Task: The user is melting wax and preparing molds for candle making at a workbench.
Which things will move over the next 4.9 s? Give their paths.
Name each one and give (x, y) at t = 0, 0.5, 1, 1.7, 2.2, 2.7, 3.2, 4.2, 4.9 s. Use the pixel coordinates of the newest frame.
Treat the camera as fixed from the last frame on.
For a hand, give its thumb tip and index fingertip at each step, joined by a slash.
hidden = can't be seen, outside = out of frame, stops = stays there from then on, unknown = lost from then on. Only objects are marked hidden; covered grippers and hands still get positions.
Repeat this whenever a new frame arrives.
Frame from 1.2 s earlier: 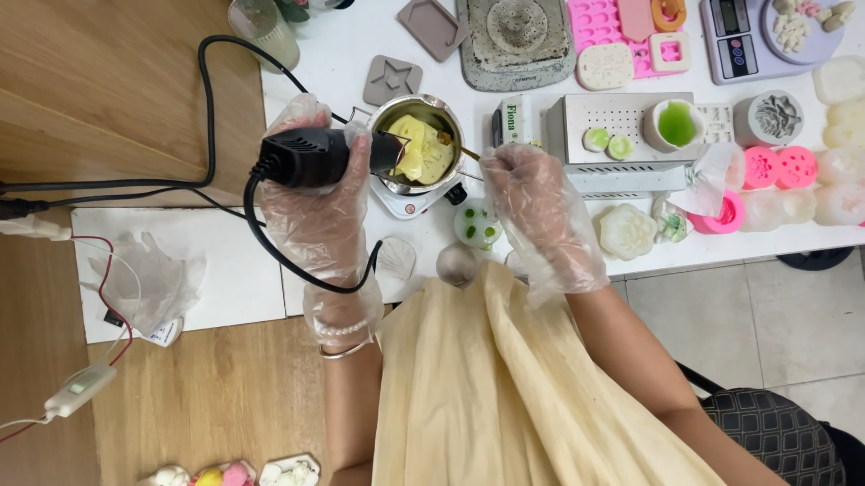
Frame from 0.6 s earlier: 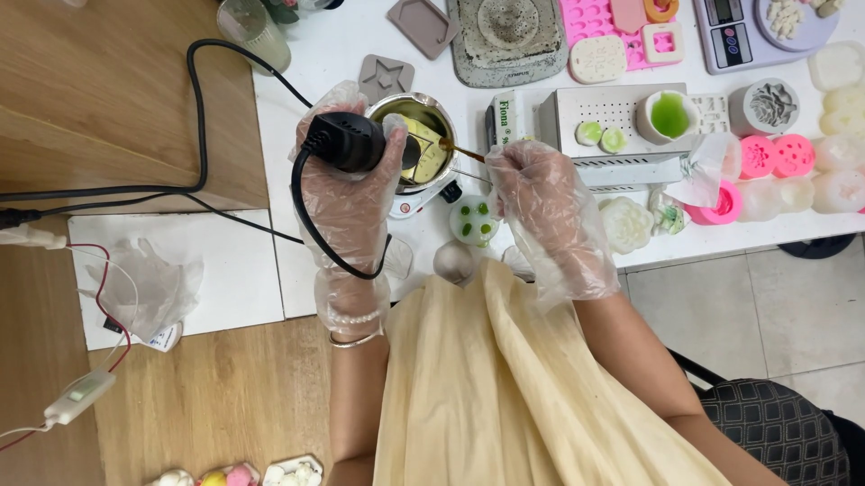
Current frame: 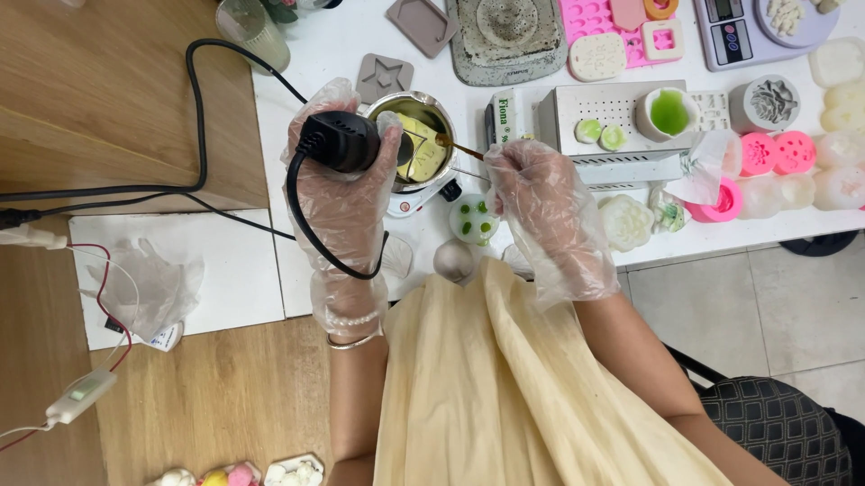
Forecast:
black heat gun: (349, 142) (338, 150) (336, 153) (335, 163) (339, 158) (342, 137) (329, 152) (338, 155) (338, 157)
gold stirring spoon: (465, 150) (451, 163) (452, 162) (428, 174) (439, 161) (458, 154) (442, 153) (460, 134) (435, 143)
left hand: (401, 133)/(348, 109) (388, 137)/(335, 109) (383, 140)/(331, 116) (378, 149)/(321, 133) (378, 142)/(321, 129) (389, 124)/(335, 100) (375, 135)/(323, 115) (384, 143)/(335, 119) (387, 147)/(334, 121)
right hand: (490, 157)/(489, 175) (480, 160)/(481, 182) (483, 158)/(482, 180) (470, 188)/(467, 186) (468, 191)/(470, 189) (482, 173)/(484, 168) (452, 176)/(463, 180) (469, 155)/(476, 163) (447, 155)/(453, 164)

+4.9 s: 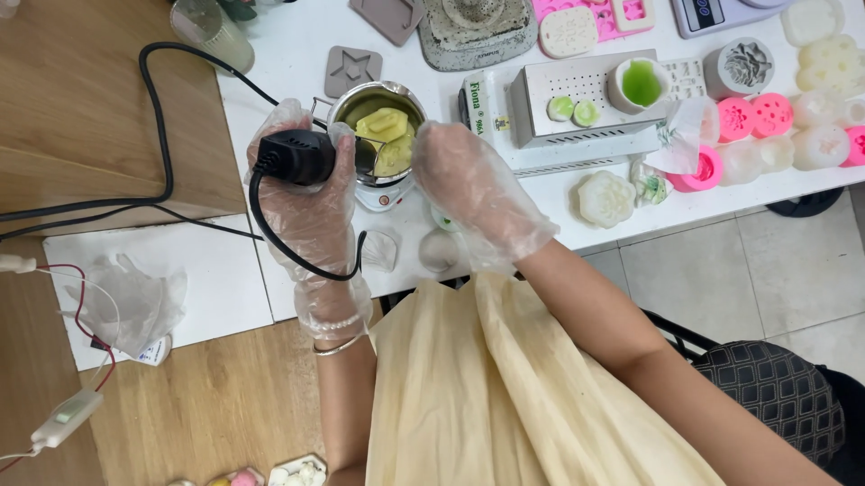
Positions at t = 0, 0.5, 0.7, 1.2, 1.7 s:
gold stirring spoon: (409, 136) (434, 143) (436, 145) (396, 131) (410, 155)
left hand: (355, 144)/(298, 121) (351, 143)/(293, 117) (348, 143)/(290, 121) (343, 142)/(280, 121) (343, 143)/(281, 118)
right hand: (422, 148)/(429, 156) (456, 135)/(457, 145) (456, 136)/(460, 146) (425, 125)/(425, 140) (433, 153)/(440, 160)

